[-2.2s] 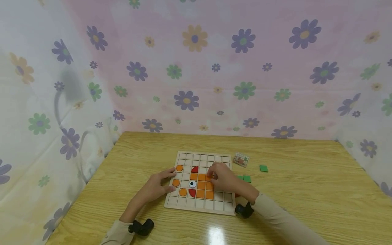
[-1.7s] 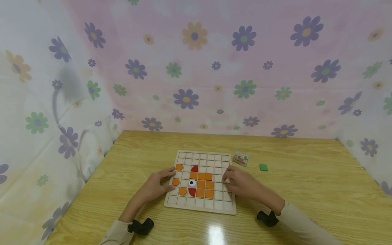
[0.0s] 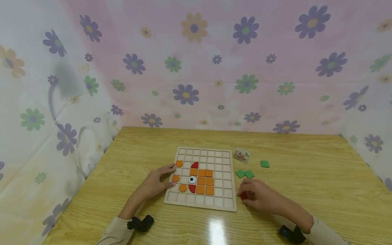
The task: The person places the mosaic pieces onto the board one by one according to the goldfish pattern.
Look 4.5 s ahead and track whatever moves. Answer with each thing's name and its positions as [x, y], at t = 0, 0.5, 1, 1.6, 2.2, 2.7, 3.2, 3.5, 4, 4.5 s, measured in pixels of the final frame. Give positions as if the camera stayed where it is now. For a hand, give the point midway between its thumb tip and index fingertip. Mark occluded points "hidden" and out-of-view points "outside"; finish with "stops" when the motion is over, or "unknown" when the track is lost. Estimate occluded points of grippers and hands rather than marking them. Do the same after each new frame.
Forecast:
red quarter-circle tile: [244, 196] [245, 195] [242, 195] [241, 194] [240, 195] [240, 193] [232, 188] [227, 190] [218, 192] [217, 193]
right hand: [243, 201] [243, 201] [244, 199] [243, 197] [243, 198] [242, 195] [235, 191] [229, 192] [221, 194] [220, 193]

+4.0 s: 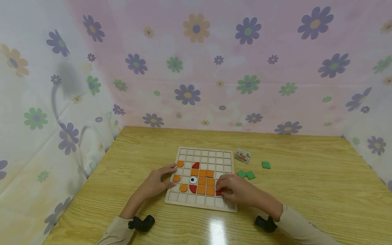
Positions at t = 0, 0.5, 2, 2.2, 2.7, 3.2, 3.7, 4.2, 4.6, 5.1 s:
green square tile: [251, 175] [251, 175] [251, 175] [249, 177] [249, 176] [249, 177] [246, 173] [229, 170] [221, 168] [219, 168]
right hand: [222, 194] [221, 194] [254, 176] [254, 176] [253, 178] [253, 178] [248, 176] [232, 172] [225, 169] [222, 170]

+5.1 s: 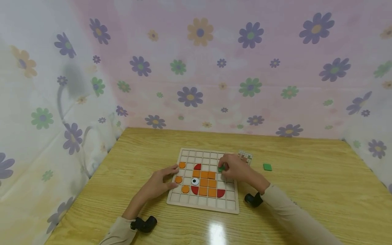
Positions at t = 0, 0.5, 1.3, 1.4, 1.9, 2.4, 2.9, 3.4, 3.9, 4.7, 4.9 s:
green square tile: [267, 167] [267, 167] [267, 167] [267, 167] [267, 167] [267, 167] [267, 167] [267, 167] [264, 167] [258, 168] [250, 166]
right hand: [224, 171] [225, 171] [225, 170] [225, 170] [226, 168] [225, 168] [225, 165] [228, 165] [257, 168] [262, 169] [252, 168]

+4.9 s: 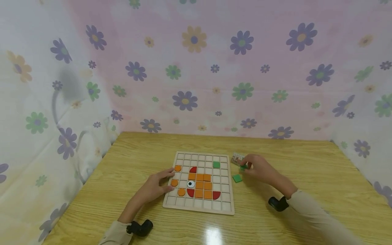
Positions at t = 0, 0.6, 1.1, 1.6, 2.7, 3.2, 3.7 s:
green square tile: [244, 167] [222, 169] [217, 171] stops
right hand: [246, 169] [224, 171] [219, 174] [233, 175] [245, 182] [246, 183] unknown

